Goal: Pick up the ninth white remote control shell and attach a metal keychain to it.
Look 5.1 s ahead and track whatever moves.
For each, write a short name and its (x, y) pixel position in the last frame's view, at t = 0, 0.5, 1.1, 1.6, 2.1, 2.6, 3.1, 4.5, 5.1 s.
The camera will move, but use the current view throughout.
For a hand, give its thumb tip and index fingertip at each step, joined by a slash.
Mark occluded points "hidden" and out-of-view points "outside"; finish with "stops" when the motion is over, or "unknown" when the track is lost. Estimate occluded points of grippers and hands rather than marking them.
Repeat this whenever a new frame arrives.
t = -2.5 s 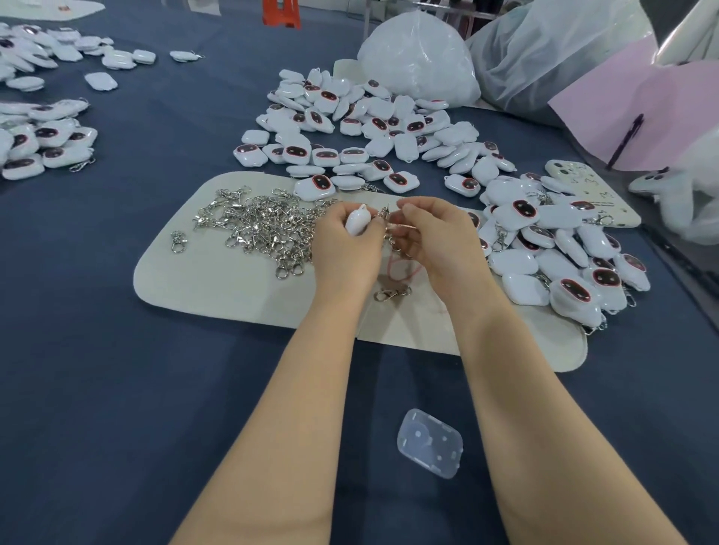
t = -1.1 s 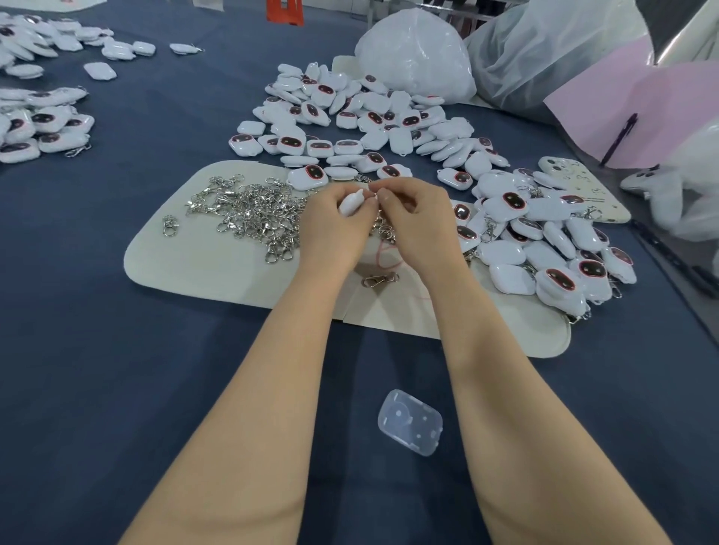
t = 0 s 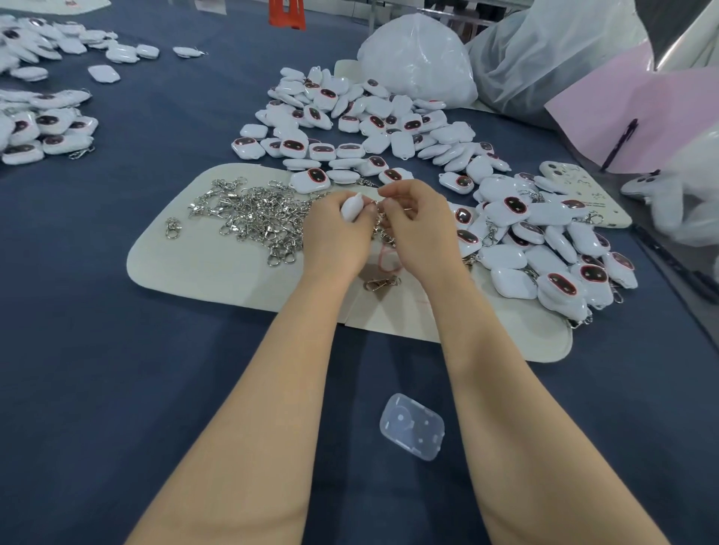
left hand: (371, 203)/(374, 204) (360, 207)/(370, 200) (360, 202)/(369, 200) (357, 204)/(367, 203) (366, 209)/(379, 203) (366, 201)/(373, 204) (358, 196)/(366, 199) (370, 201)/(368, 200) (362, 201)/(363, 201)
right hand: (389, 201)/(379, 191) (374, 205)/(371, 198) (374, 202)/(376, 198) (374, 211)/(374, 205) (381, 203)/(382, 201) (378, 203)/(383, 203) (373, 207)/(378, 204) (385, 204)/(387, 203) (381, 206)/(382, 207)

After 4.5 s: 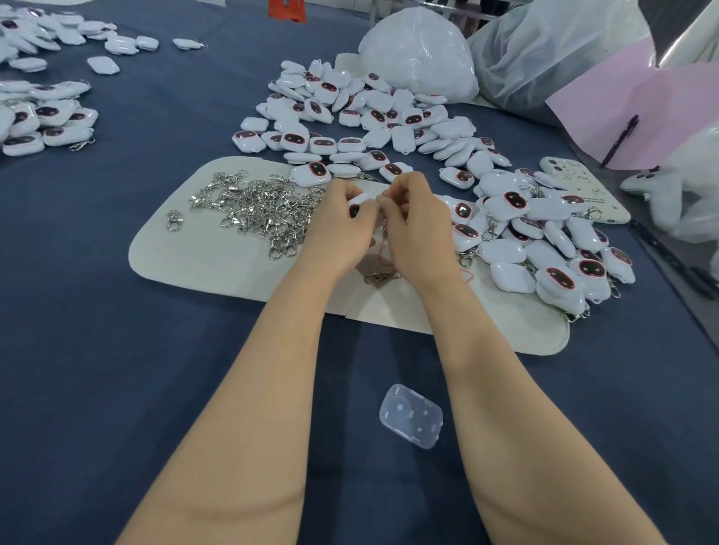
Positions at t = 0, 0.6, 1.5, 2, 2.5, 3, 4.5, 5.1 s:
right hand: (386, 197)/(388, 197) (382, 200)/(384, 201) (384, 201)/(386, 204) (386, 202)/(385, 204) (392, 195)/(393, 197) (388, 196)/(389, 196) (374, 205)/(377, 200) (380, 201)/(382, 198)

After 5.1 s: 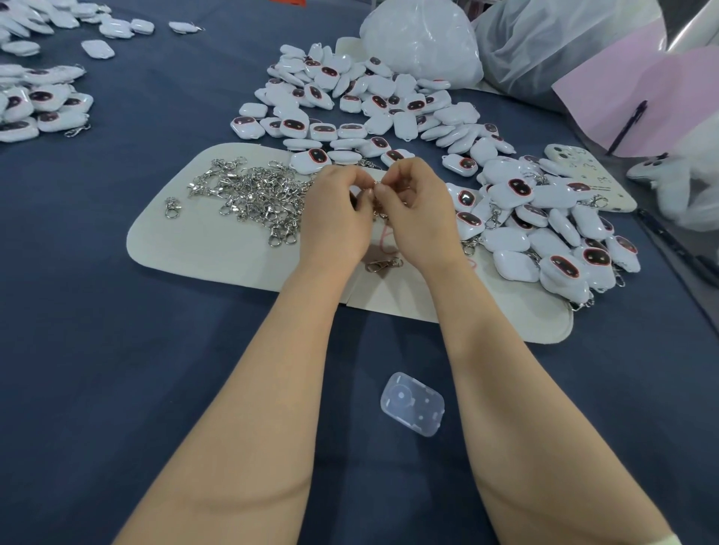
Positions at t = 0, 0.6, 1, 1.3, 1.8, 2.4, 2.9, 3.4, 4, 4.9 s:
left hand: (363, 186)/(372, 182) (352, 184)/(362, 182) (352, 180)/(360, 179) (352, 177)/(358, 176) (360, 187)/(361, 184) (361, 181)/(364, 185) (361, 183)/(366, 188) (362, 181)/(369, 183) (357, 178)/(364, 179) (369, 183)/(374, 183)
right hand: (381, 188)/(383, 185) (372, 192)/(374, 190) (371, 188)/(375, 184) (370, 187)/(374, 181) (379, 190)/(377, 190) (376, 190)/(377, 185) (377, 197)/(380, 191) (380, 186)/(384, 184) (377, 187)/(380, 174) (389, 185)/(378, 164)

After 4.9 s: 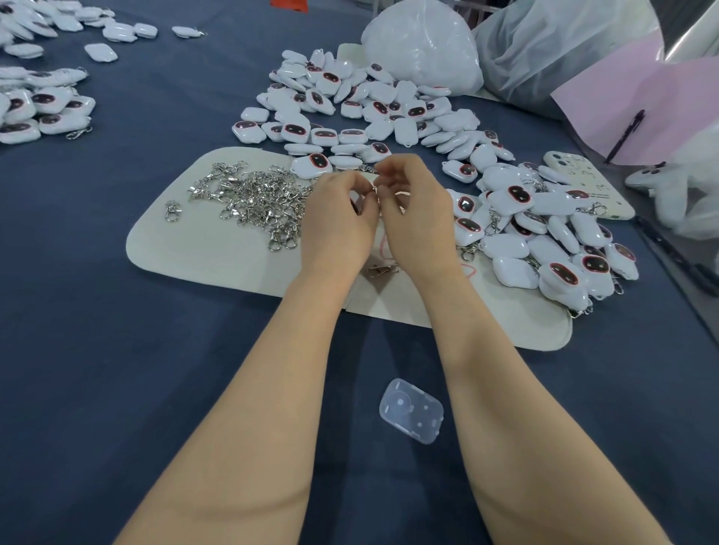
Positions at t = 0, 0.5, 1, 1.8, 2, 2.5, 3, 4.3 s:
right hand: (388, 191)/(378, 169) (377, 188)/(379, 182) (379, 188)/(381, 179) (375, 191)/(376, 185) (376, 195)/(374, 188) stops

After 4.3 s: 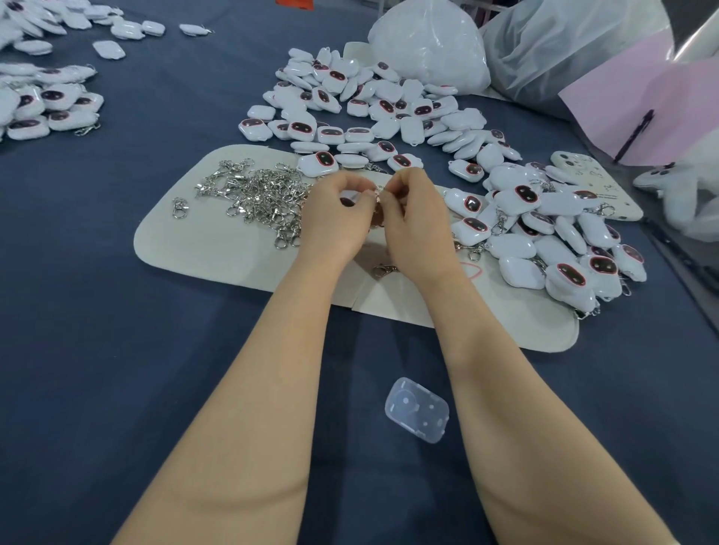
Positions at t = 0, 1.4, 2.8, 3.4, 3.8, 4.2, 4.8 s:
white remote control shell with dark red button panel: (349, 200) (359, 196) (355, 186) (356, 178) (348, 189) (353, 188) (364, 188)
metal keychain clasp: (377, 194) (382, 199) (379, 192) (383, 183) (377, 187) (375, 180) (382, 171)
left hand: (369, 191)/(376, 183) (373, 192)/(374, 172) (358, 183)/(358, 168) (368, 173)/(362, 161) (357, 179)/(359, 181) (355, 175)/(360, 181) (368, 176)/(370, 181)
right hand: (387, 192)/(384, 189) (394, 196)/(390, 195) (377, 193)/(375, 186) (395, 180)/(387, 183) (380, 191)/(378, 182) (376, 181)/(372, 187) (392, 171)/(387, 166)

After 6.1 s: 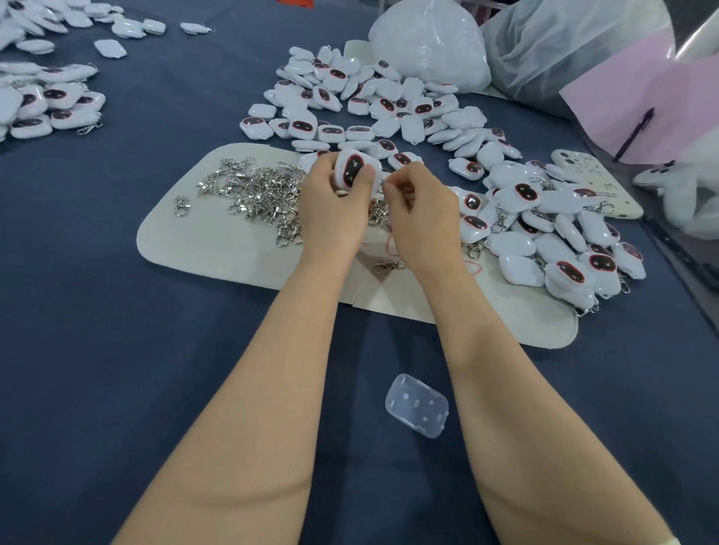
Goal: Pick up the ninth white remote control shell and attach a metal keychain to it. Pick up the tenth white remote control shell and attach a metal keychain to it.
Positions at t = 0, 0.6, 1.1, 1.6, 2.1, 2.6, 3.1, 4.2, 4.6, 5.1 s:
white remote control shell with dark red button panel: (356, 172) (508, 154) (507, 203) stops
white remote control shell with dark red button panel: (406, 160) (406, 160) (406, 160) (402, 158) (390, 166) (348, 174) (334, 185) (347, 187) (342, 185) (349, 187)
metal keychain clasp: hidden hidden hidden hidden hidden hidden (380, 208) (384, 181) (377, 180) (391, 180)
left hand: (368, 168)/(362, 166) (320, 168)/(330, 169) (330, 179)/(342, 172) (335, 184)/(349, 172) (361, 157)/(367, 151) (367, 178)/(369, 177) (343, 179)/(329, 163) (372, 186)/(377, 182) (364, 182)/(371, 180) (367, 192)/(377, 182)
right hand: (390, 183)/(385, 186) (501, 165)/(506, 173) (432, 209)/(446, 180) (413, 178)/(413, 155) (397, 170)/(394, 157) (362, 190)/(358, 141) (372, 209)/(380, 205) (393, 182)/(393, 167) (388, 181)/(379, 178) (391, 162)/(389, 168)

